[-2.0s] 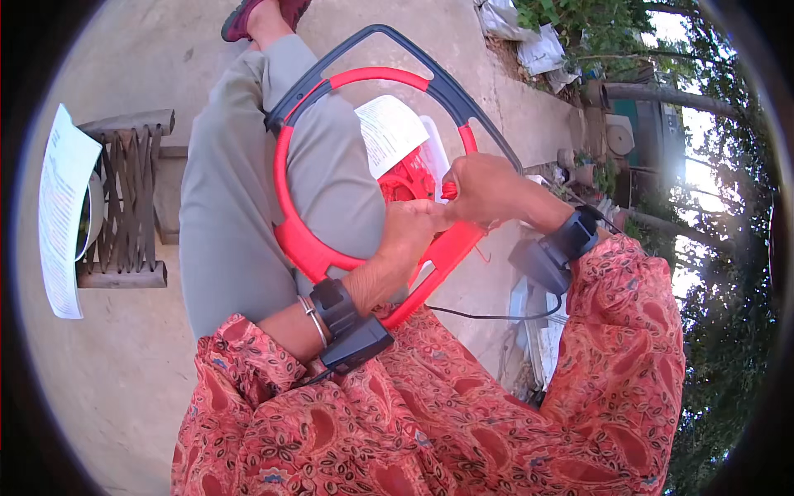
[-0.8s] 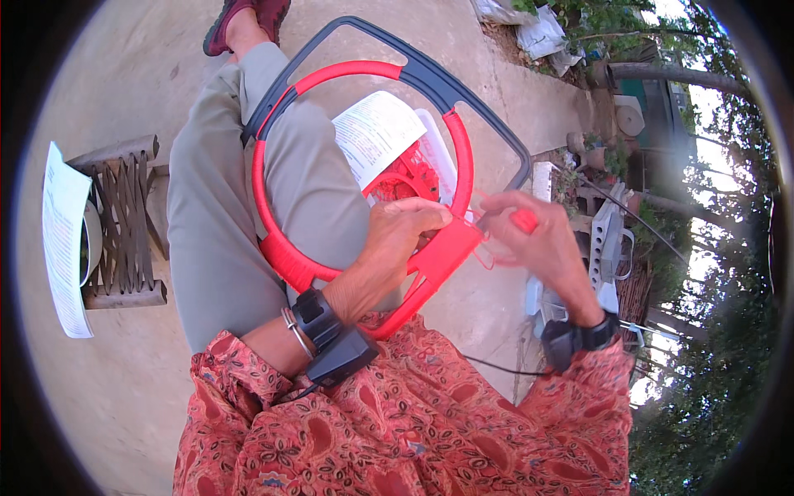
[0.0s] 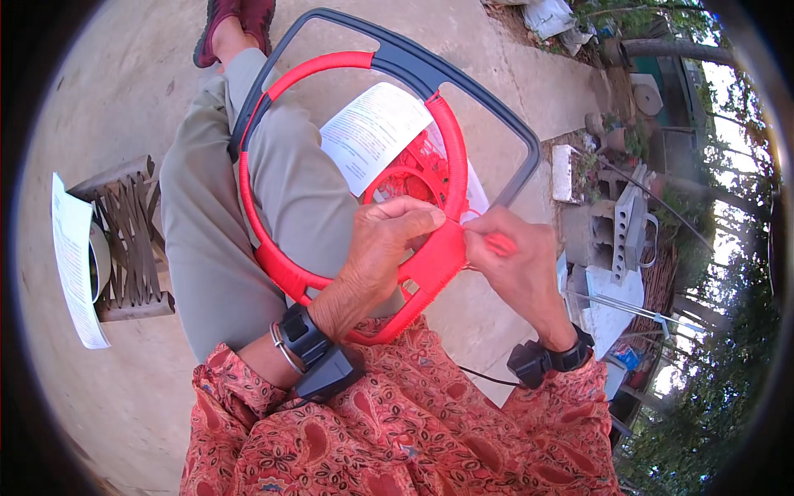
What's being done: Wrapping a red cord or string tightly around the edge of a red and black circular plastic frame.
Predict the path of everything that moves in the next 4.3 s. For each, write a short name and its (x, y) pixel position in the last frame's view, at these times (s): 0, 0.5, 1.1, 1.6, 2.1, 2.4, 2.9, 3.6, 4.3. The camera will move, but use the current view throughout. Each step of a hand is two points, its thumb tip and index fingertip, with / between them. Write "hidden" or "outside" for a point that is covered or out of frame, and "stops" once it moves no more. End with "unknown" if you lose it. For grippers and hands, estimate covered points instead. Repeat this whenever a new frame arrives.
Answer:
red and black plastic frame: (362, 171) (372, 173) (363, 185) (360, 182) (358, 182) (360, 181) (360, 176) (348, 177) (344, 186)
bundle of red cord: (494, 248) (495, 277) (457, 282) (482, 290) (484, 292) (492, 289) (490, 283) (468, 261) (421, 294)
left hand: (434, 216)/(436, 215) (431, 214)/(440, 217) (404, 211)/(415, 220) (399, 209)/(410, 221) (400, 211)/(406, 214) (401, 210)/(410, 214) (438, 251)/(436, 231) (420, 200)/(422, 205) (408, 209)/(411, 199)
right hand: (471, 236)/(473, 230) (514, 241)/(508, 231) (471, 255)/(468, 267) (495, 269)/(504, 294) (498, 274)/(506, 297) (506, 269)/(510, 291) (506, 261)/(511, 285) (507, 205)/(494, 207) (410, 305)/(397, 288)

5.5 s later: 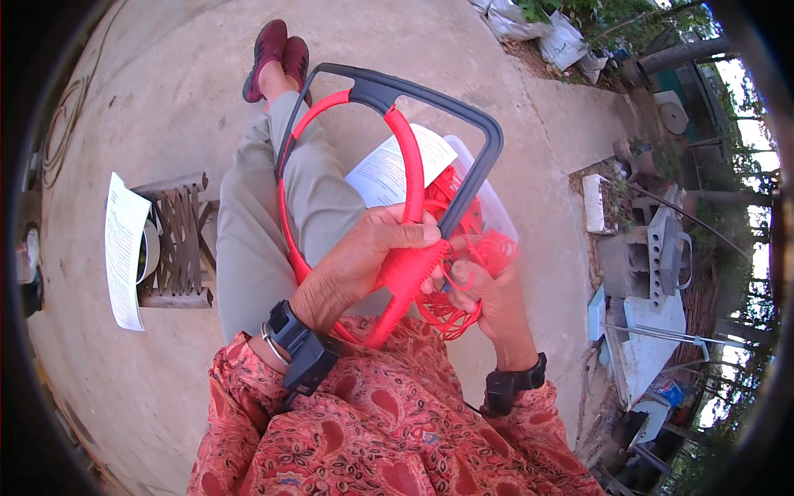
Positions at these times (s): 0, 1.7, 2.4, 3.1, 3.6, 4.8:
red and black plastic frame: (370, 198) (362, 196) (364, 193) (292, 198) (278, 202) (200, 237)
bundle of red cord: (469, 279) (461, 288) (438, 284) (392, 223) (357, 250) (212, 248)
left hand: (436, 229)/(435, 230) (396, 232)/(410, 235) (401, 229)/(415, 214) (269, 235)/(300, 231) (255, 243)/(275, 244) (172, 281)/(198, 269)
right hand: (462, 258)/(454, 248) (486, 253)/(470, 249) (435, 252)/(442, 269) (367, 224)/(351, 221) (327, 274)/(320, 268) (193, 281)/(195, 277)

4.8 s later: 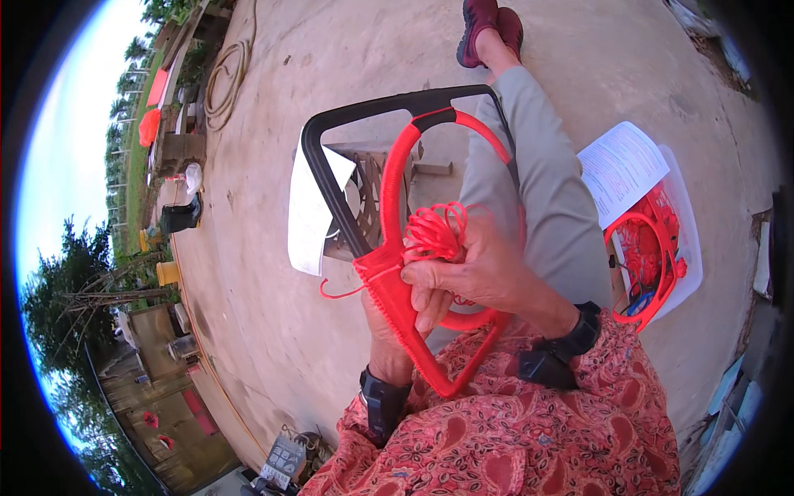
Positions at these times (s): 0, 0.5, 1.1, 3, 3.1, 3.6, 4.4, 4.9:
red and black plastic frame: (422, 223) (423, 220) (425, 222) (421, 225) (420, 224) (421, 221) (422, 223) (413, 240)
bundle of red cord: (438, 242) (423, 226) (425, 228) (422, 233) (422, 233) (426, 235) (441, 237) (431, 250)
left hand: (376, 257)/(412, 254) (349, 267)/(363, 249) (350, 258)/(356, 248) (348, 272)/(356, 267) (347, 273)/(356, 267) (350, 284)/(357, 273) (350, 281)/(359, 276) (362, 282)/(371, 276)
right hand: (410, 274)/(412, 268) (388, 241)/(392, 241) (395, 226)/(408, 242) (398, 239)/(398, 243) (399, 239)/(399, 243) (400, 246)/(406, 257) (415, 245)/(408, 239) (388, 270)/(396, 269)

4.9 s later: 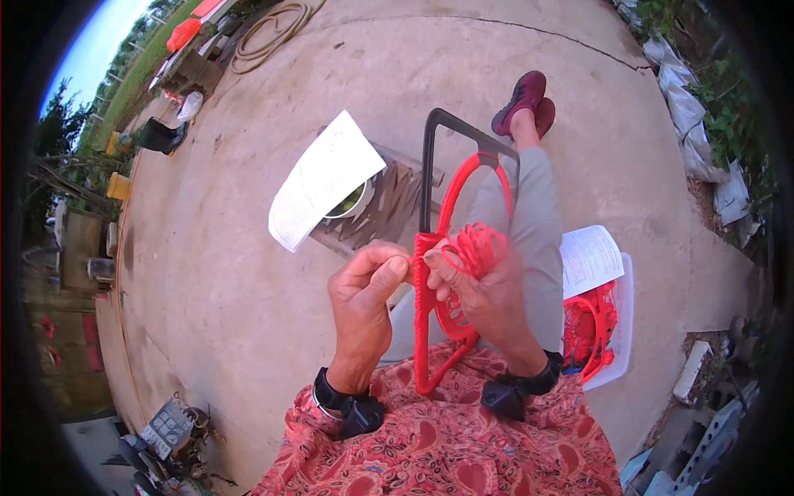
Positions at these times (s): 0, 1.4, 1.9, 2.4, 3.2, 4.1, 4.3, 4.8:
red and black plastic frame: (462, 242) (468, 246) (471, 245) (466, 242) (463, 240) (623, 286) (641, 295) (570, 286)
bundle of red cord: (474, 254) (487, 260) (500, 254) (468, 252) (469, 251) (683, 351) (689, 396) (673, 391)
left hand: (401, 261)/(407, 260) (400, 261)/(409, 261) (431, 271)/(421, 255) (408, 258)/(408, 257) (384, 253)/(400, 254) (653, 288)/(662, 276) (681, 306)/(684, 294) (657, 355)/(664, 341)
right hand: (433, 258)/(434, 260) (443, 259)/(446, 269) (476, 238)/(456, 256) (440, 251)/(435, 255) (447, 245)/(445, 256) (655, 325)/(646, 321) (658, 379)/(676, 339) (651, 379)/(660, 338)

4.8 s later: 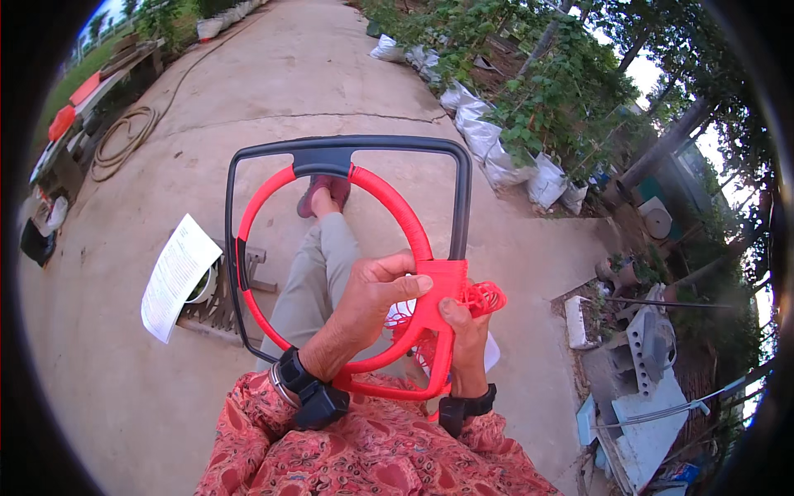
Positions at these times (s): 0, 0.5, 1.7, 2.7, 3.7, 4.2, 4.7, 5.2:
red and black plastic frame: (341, 267) (323, 267) (364, 293) (363, 294) (359, 295) (368, 292) (379, 286) (380, 287)
bundle of red cord: (479, 301) (452, 302) (457, 336) (402, 378) (607, 292) (587, 309) (577, 320) (564, 336)
left hand: (427, 279)/(435, 272) (403, 281)/(417, 272) (419, 321)/(429, 320) (423, 305)/(432, 317) (431, 320)/(439, 318) (431, 324)/(438, 322) (431, 316)/(434, 314) (429, 311)/(433, 310)
right hand: (446, 301)/(440, 276) (419, 301)/(417, 280) (453, 322)/(444, 326) (425, 358)/(416, 348) (631, 283)/(622, 271) (617, 293)/(611, 286) (607, 312)/(601, 300) (590, 325)/(584, 320)

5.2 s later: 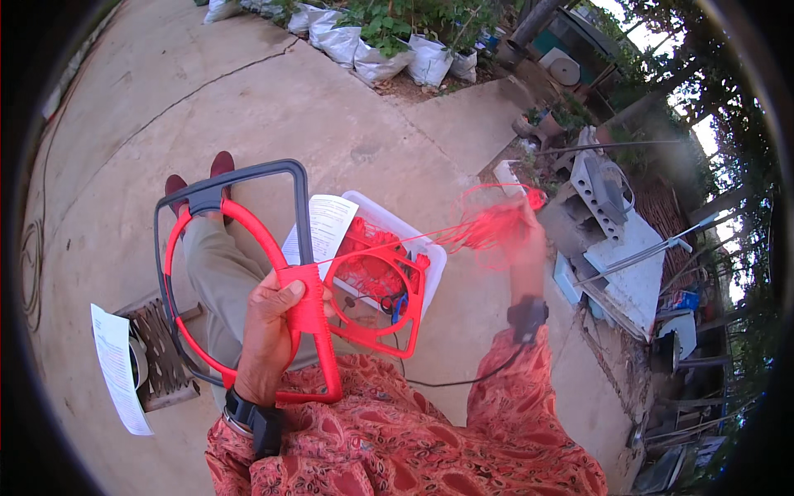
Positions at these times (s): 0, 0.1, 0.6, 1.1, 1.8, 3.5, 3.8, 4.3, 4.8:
red and black plastic frame: (242, 285) (248, 285) (239, 286) (210, 291) (227, 295) (257, 284) (254, 282) (258, 284) (251, 277)
bundle of red cord: (499, 223) (498, 228) (504, 225) (571, 268) (377, 246) (294, 235) (291, 236) (288, 244) (373, 275)
left hand: (307, 283)/(316, 273) (310, 286)/(320, 275) (290, 267)/(300, 261) (263, 262)/(274, 255) (300, 294)/(308, 280) (300, 286)/(308, 280) (297, 289)/(307, 286) (297, 288)/(308, 290) (325, 307)/(328, 282)
right hand: (525, 201)/(516, 197) (530, 204)/(521, 200) (538, 206)/(526, 201) (587, 264)/(589, 257) (392, 235)/(383, 226) (371, 265)/(365, 266) (311, 278)/(305, 275) (322, 275)/(321, 274) (386, 285)/(380, 261)

